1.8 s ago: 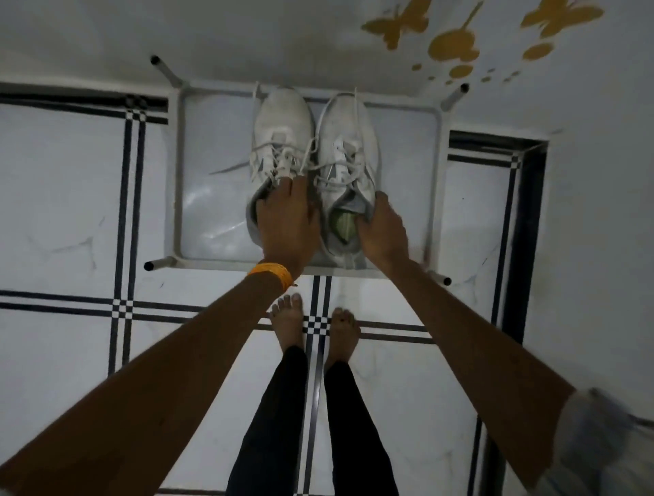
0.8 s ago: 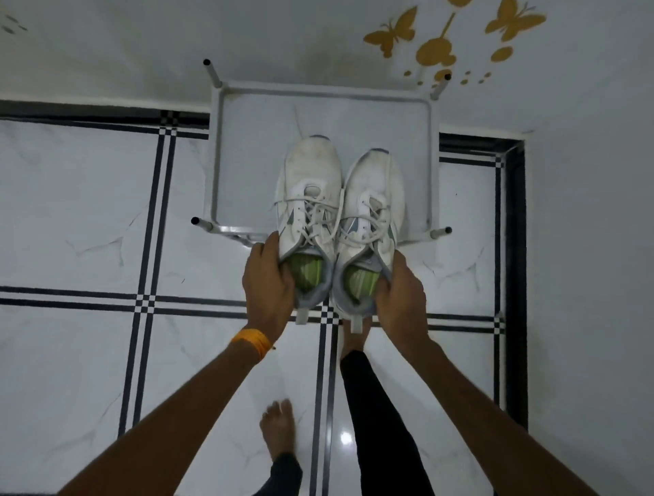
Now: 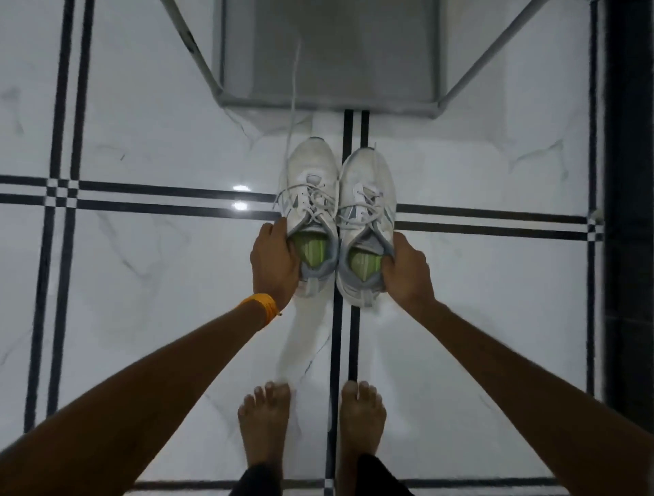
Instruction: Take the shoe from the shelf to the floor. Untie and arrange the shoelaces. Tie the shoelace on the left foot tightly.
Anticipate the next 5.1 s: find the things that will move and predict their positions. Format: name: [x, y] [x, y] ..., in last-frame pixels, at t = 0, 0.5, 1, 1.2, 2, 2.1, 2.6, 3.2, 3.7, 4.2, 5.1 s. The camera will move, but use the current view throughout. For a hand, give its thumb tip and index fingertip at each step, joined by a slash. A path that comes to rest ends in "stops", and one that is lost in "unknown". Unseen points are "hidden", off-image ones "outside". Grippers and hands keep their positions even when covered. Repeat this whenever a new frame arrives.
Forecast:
white sneaker (left foot): [312, 215] [308, 239] [307, 255] [308, 257] [301, 285] [303, 280] [303, 283] [304, 283] [304, 282] [309, 251] [310, 249]
white sneaker (right foot): [365, 225] [362, 240] stops
left hand: [290, 236]/[289, 225] [285, 236]/[285, 216] [304, 235]/[297, 244] [312, 246]/[298, 250] [325, 254]/[306, 256] [331, 248]/[318, 245] [319, 196]/[317, 214] [329, 194]/[316, 176] [317, 192]/[316, 212] [243, 194]/[236, 192] [283, 237]/[292, 234]
right hand: [388, 252]/[387, 246] [349, 240]/[345, 224] [323, 241]/[334, 242] [317, 247]/[337, 249] [351, 196]/[359, 201] [332, 201]/[336, 197] [312, 212]/[316, 214] [348, 129]/[345, 132] [336, 188]/[334, 182] [403, 217]/[423, 215] [337, 241]/[337, 242]

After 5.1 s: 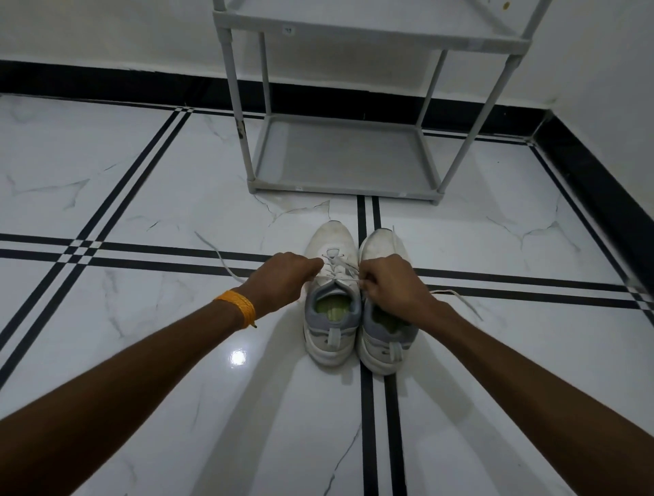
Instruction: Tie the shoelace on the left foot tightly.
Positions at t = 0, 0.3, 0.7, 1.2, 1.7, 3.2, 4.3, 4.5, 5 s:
left hand: [302, 280]/[312, 276] [307, 281]/[307, 276] [322, 238]/[329, 252] [330, 239]/[336, 235] [339, 249]/[337, 249] [340, 247]/[340, 259] [291, 261]/[289, 260] [285, 275]/[282, 273] [286, 282]/[292, 260]
right hand: [363, 280]/[363, 284] [360, 283]/[362, 288] [353, 239]/[343, 241] [348, 245]/[346, 237] [346, 253]/[346, 240] [342, 254]/[348, 248] [387, 269]/[389, 272] [389, 279]/[390, 276] [388, 277]/[387, 268]

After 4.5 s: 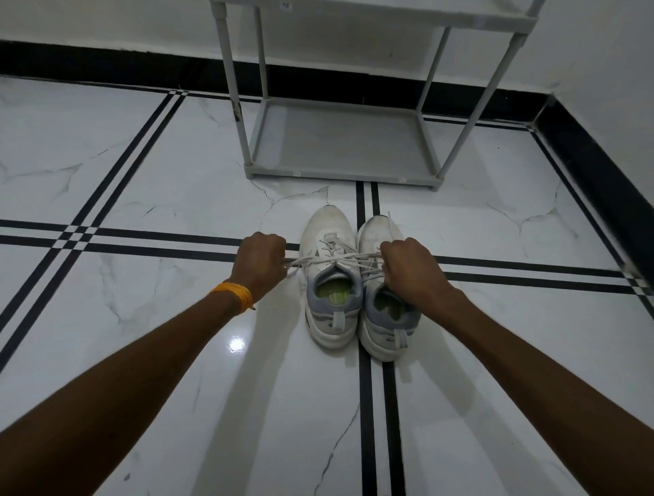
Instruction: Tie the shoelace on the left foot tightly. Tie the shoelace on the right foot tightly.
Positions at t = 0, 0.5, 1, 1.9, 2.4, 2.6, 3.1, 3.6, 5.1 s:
white sneaker (right foot): [387, 291] [387, 291] [387, 291] [387, 291] [388, 286] [388, 286] [389, 288] [389, 289] [406, 284]
left hand: [284, 261]/[280, 259] [285, 269]/[291, 246] [326, 255]/[318, 253] [293, 233]/[284, 229] [389, 268]/[381, 266] [385, 276]/[381, 265] [299, 214]/[296, 212] [378, 273]/[376, 271] [424, 204]/[394, 213]
right hand: [387, 265]/[389, 262] [387, 263]/[386, 254] [344, 265]/[351, 274] [396, 262]/[402, 241] [399, 286]/[403, 272] [398, 288]/[397, 271] [447, 259]/[449, 251] [402, 279]/[403, 275] [421, 214]/[438, 218]

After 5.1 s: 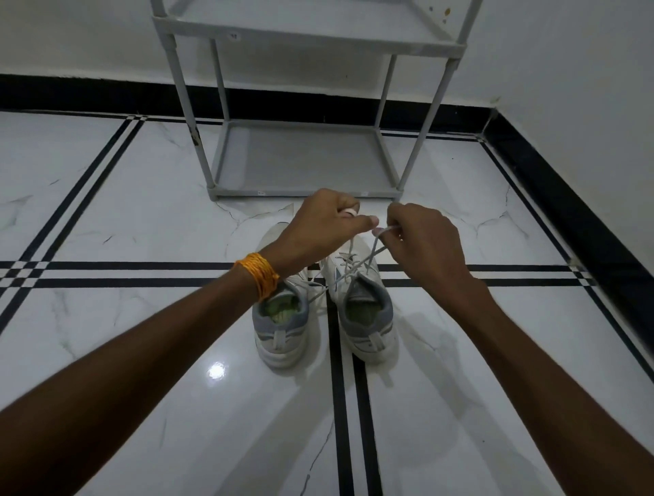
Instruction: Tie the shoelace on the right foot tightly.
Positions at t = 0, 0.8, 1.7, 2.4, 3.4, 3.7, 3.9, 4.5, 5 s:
white sneaker (right foot): [361, 296] [357, 305] [358, 308] [356, 303] [358, 303] [357, 304] [356, 304] [354, 302] [345, 305]
left hand: [376, 217]/[348, 227] [358, 223]/[330, 226] [382, 246]/[370, 238] [363, 225]/[369, 226] [365, 216]/[370, 224] [357, 214]/[359, 218] [348, 196]/[354, 209] [284, 248]/[280, 246] [340, 271]/[332, 285]
right hand: [376, 226]/[392, 229] [376, 269]/[393, 262] [342, 181]/[335, 196] [382, 171]/[383, 193] [368, 219]/[375, 220] [357, 236]/[360, 239] [373, 220]/[369, 241] [410, 278]/[417, 272] [363, 282]/[365, 288]

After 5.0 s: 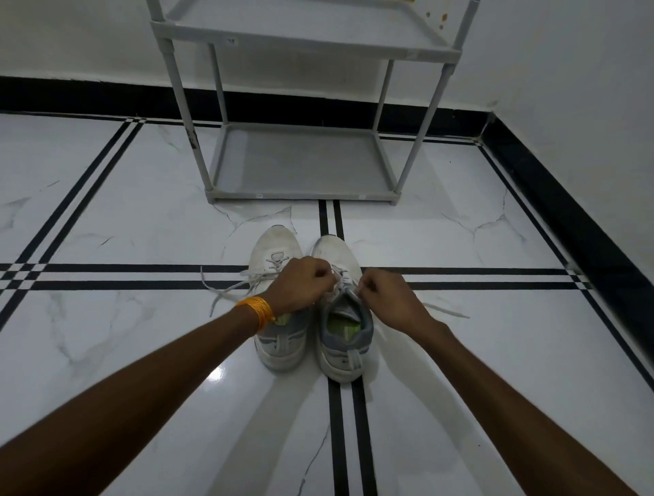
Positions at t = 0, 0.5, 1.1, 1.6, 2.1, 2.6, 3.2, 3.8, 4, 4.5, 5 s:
left hand: [336, 274]/[328, 288] [314, 288]/[314, 296] [305, 261]/[294, 260] [312, 287]/[309, 270] [333, 254]/[344, 268] [343, 264]/[350, 265] [341, 271]/[348, 263] [349, 284]/[345, 265] [345, 276]/[341, 274] [346, 269]/[341, 269] [346, 277]/[351, 263]
right hand: [359, 285]/[361, 291] [385, 299]/[377, 295] [369, 263]/[363, 276] [358, 272]/[348, 265] [354, 287]/[349, 271] [349, 274]/[348, 264] [351, 280]/[353, 271] [349, 284]/[350, 266] [347, 281]/[349, 263] [350, 274]/[344, 268] [349, 282]/[349, 270]

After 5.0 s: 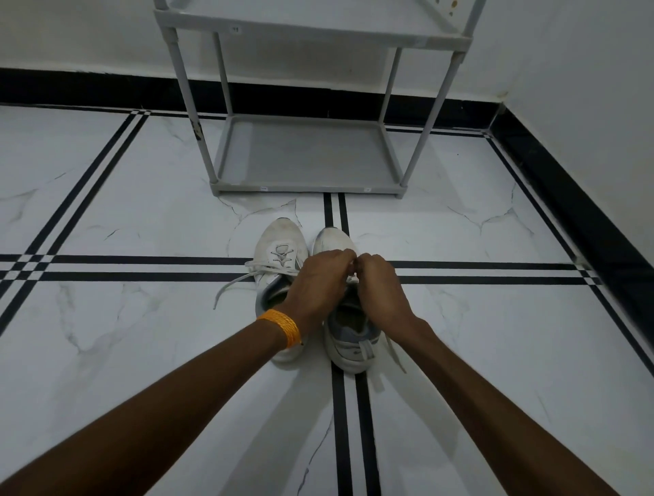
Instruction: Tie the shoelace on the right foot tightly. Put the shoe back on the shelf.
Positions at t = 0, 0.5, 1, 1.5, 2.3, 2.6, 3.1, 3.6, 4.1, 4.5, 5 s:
white sneaker (left foot): [281, 286] [281, 286] [281, 286] [281, 286] [281, 286] [281, 286] [281, 286] [281, 286] [281, 286] [279, 289] [286, 237]
white sneaker (right foot): [347, 301] [349, 301] [350, 301] [349, 298] [345, 291] [345, 292] [346, 293] [344, 294] [345, 297] [344, 295] [348, 253]
left hand: [351, 271]/[356, 257] [345, 265]/[350, 278] [343, 256]/[347, 269] [313, 271]/[312, 267] [305, 263]/[304, 257] [305, 262]/[304, 257] [334, 276]/[335, 264] [338, 258]/[325, 271] [335, 262]/[325, 267] [275, 301]/[258, 272] [271, 262]/[268, 235]
right hand: [354, 276]/[354, 264] [363, 261]/[358, 250] [360, 269]/[364, 268] [390, 291]/[390, 293] [414, 319]/[403, 305] [404, 299]/[397, 293] [355, 284]/[363, 278] [362, 291]/[367, 284] [366, 290]/[372, 295] [359, 300]/[363, 290] [377, 262]/[371, 259]

